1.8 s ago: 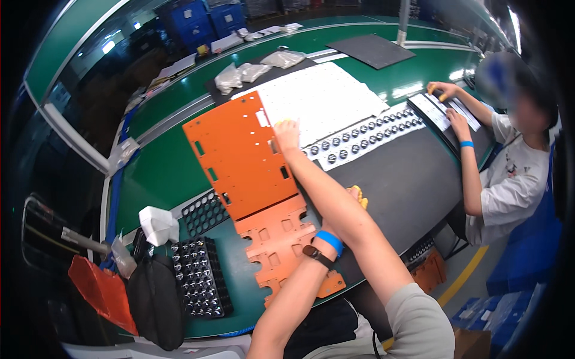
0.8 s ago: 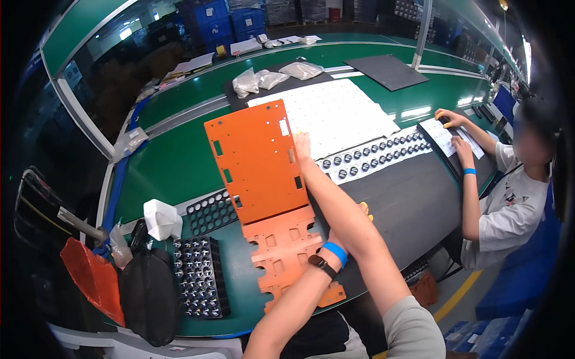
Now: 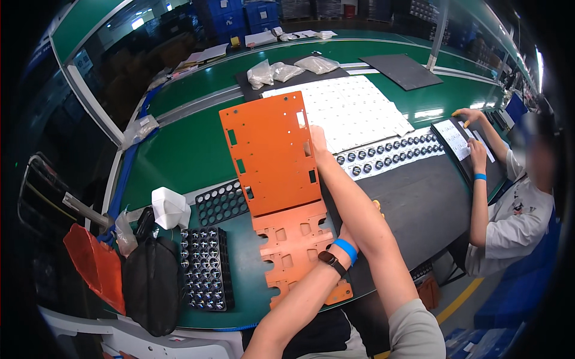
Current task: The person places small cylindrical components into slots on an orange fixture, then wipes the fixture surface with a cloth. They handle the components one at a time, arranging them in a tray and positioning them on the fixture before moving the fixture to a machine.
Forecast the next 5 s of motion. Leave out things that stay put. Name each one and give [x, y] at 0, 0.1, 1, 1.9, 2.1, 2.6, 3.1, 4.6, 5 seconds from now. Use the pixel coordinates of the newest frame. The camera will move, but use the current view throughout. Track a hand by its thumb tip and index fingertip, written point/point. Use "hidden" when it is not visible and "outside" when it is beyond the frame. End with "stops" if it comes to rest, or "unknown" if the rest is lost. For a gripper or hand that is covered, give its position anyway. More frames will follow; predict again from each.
stack of small white circuit boards: hidden hidden hidden hidden hidden hidden hidden [353, 199] [357, 210]
left hand: [375, 206]/[375, 211] [373, 207]/[372, 212] [371, 201]/[370, 213] [371, 208]/[366, 218] [372, 206]/[370, 217] [382, 205]/[380, 219] [374, 202]/[372, 215] [346, 183]/[360, 184] [354, 190]/[367, 187]
right hand: [298, 136]/[300, 139] [297, 137]/[299, 139] [286, 141]/[290, 132] [286, 141]/[288, 140] [287, 140]/[286, 140] [291, 138]/[292, 138] [292, 142]/[291, 138] [340, 164]/[343, 152] [301, 151]/[322, 139]

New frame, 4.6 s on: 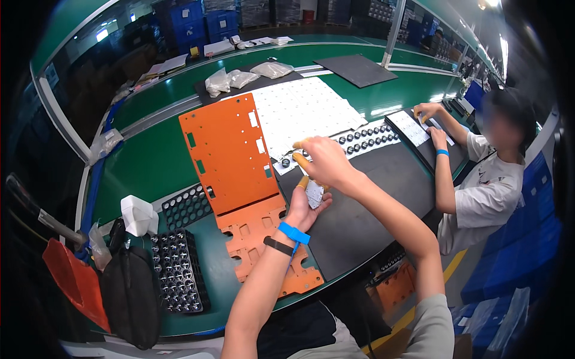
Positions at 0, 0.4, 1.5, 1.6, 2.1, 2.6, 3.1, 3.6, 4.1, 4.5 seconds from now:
stack of small white circuit boards: [314, 192] [319, 202] [316, 203] [317, 202] [316, 202] [316, 198] [314, 190] [314, 192] stops
right hand: [297, 159]/[299, 148] [260, 153]/[281, 140] [269, 144]/[270, 144] [272, 140]/[272, 137] [273, 144]/[273, 143] [271, 135]/[266, 129] [316, 173]/[302, 151] [291, 157]/[294, 151] [277, 157]/[285, 160] [272, 158]/[277, 156]

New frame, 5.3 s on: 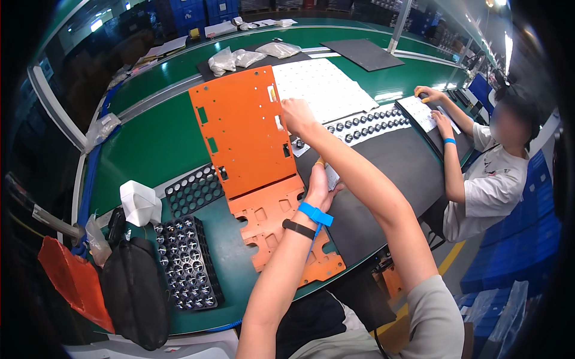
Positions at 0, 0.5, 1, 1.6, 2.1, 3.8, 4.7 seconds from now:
stack of small white circuit boards: [332, 177] [332, 178] [329, 186] hidden hidden [315, 155] [334, 181]
left hand: [325, 160]/[338, 158] [326, 155]/[340, 158] [321, 154]/[337, 158] [319, 155]/[336, 162] [313, 154]/[330, 160] [306, 153]/[331, 153] [323, 162]/[339, 165]
right hand: [284, 117]/[284, 112] [283, 136]/[284, 130] [268, 137]/[266, 133] [266, 135]/[267, 133] [266, 141]/[264, 135] [325, 171]/[325, 162] [303, 145]/[297, 137]

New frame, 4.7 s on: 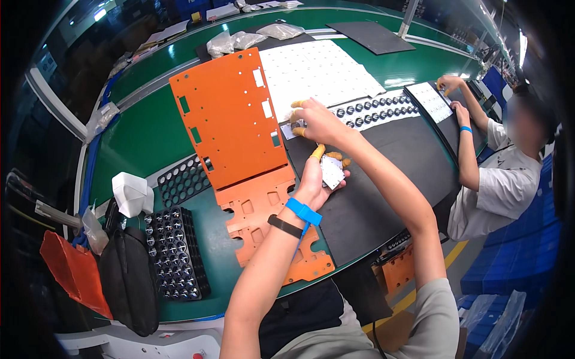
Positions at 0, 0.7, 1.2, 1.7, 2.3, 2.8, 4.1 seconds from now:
stack of small white circuit boards: [332, 171] [324, 168] [322, 164] [324, 158] [337, 156] [338, 157] [333, 153]
left hand: [320, 150]/[338, 153] [316, 140]/[334, 145] [308, 139]/[329, 140] [308, 138]/[329, 134] [333, 139]/[339, 134] [338, 141]/[340, 130] [326, 132]/[346, 134]
right hand: [300, 131]/[294, 122] [328, 127]/[327, 120] [330, 150]/[333, 134] [324, 166]/[323, 144] [331, 168]/[324, 141] [160, 258]/[171, 246] [339, 144]/[344, 134]

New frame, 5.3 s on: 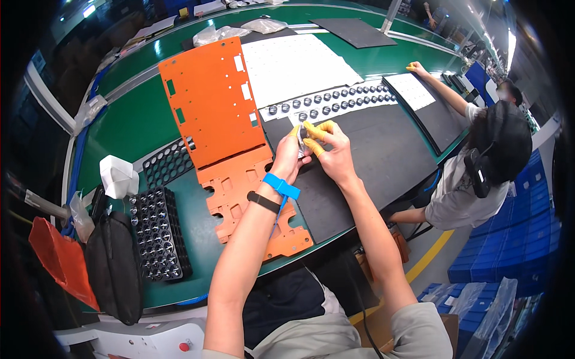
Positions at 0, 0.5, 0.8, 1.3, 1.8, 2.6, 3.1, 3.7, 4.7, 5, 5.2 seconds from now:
stack of small white circuit boards: [300, 144] [290, 135] [290, 133] [294, 133] [281, 134] [232, 217] [245, 202] [242, 213] [241, 222] [242, 228] [242, 227]
small white square circuit board: [301, 134] [303, 132] [307, 131] [313, 138] [294, 149] [264, 167] stops
black cylindrical component: hidden hidden hidden hidden hidden hidden hidden hidden [267, 202] [265, 207] [263, 215]
left hand: [298, 131]/[310, 129] [297, 121]/[304, 128] [301, 124]/[298, 130] [305, 130]/[298, 127] [291, 123]/[292, 117] [235, 222]/[224, 197] [249, 210]/[255, 191] [220, 218]/[250, 212] [246, 217]/[249, 193] [249, 224]/[252, 195] [248, 223]/[256, 200]
right hand: [309, 143]/[307, 127] [313, 136]/[312, 127] [313, 137]/[314, 134] [314, 137]/[311, 143] [303, 141]/[303, 145] [270, 164]/[284, 169] [155, 234]/[156, 215] [138, 214]/[141, 208] [278, 210]/[266, 193] [275, 214]/[264, 197] [274, 216]/[259, 199]

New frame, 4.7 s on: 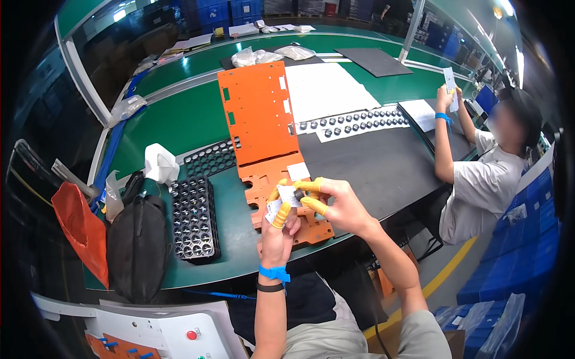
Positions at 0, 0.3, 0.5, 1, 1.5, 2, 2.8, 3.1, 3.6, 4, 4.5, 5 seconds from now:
stack of small white circuit boards: [274, 212] [275, 215] [275, 215] [283, 215] [283, 215] [290, 216] [289, 215] [289, 215] [289, 214] [274, 213] [275, 215] [271, 213]
small white square circuit board: [288, 195] [289, 200] [288, 201] [297, 204] [299, 201] [305, 206] [306, 207] [305, 206] [304, 203] [320, 189] [310, 195] hidden
black cylindrical component: [299, 194] [298, 197] [297, 202] [305, 209] [305, 209] [313, 214] [312, 212] [311, 210] [313, 205] hidden hidden hidden
left hand: [280, 206]/[283, 188] [282, 211]/[286, 190] [281, 210]/[289, 194] [284, 209]/[298, 194] [294, 212]/[298, 199] [299, 216]/[307, 199] [298, 212]/[306, 197] [298, 212]/[304, 197] [312, 210]/[303, 192] [272, 201]/[283, 187] [273, 203]/[282, 194] [261, 203]/[272, 197]
right hand: [308, 201]/[299, 186] [306, 203]/[298, 189] [305, 204]/[295, 188] [312, 215]/[304, 200] [312, 215]/[306, 198] [317, 221]/[314, 205] [317, 219]/[314, 203] [317, 218]/[309, 200] [320, 213]/[316, 195] [324, 187]/[327, 190] [316, 194]/[329, 200] [240, 189]/[249, 181]

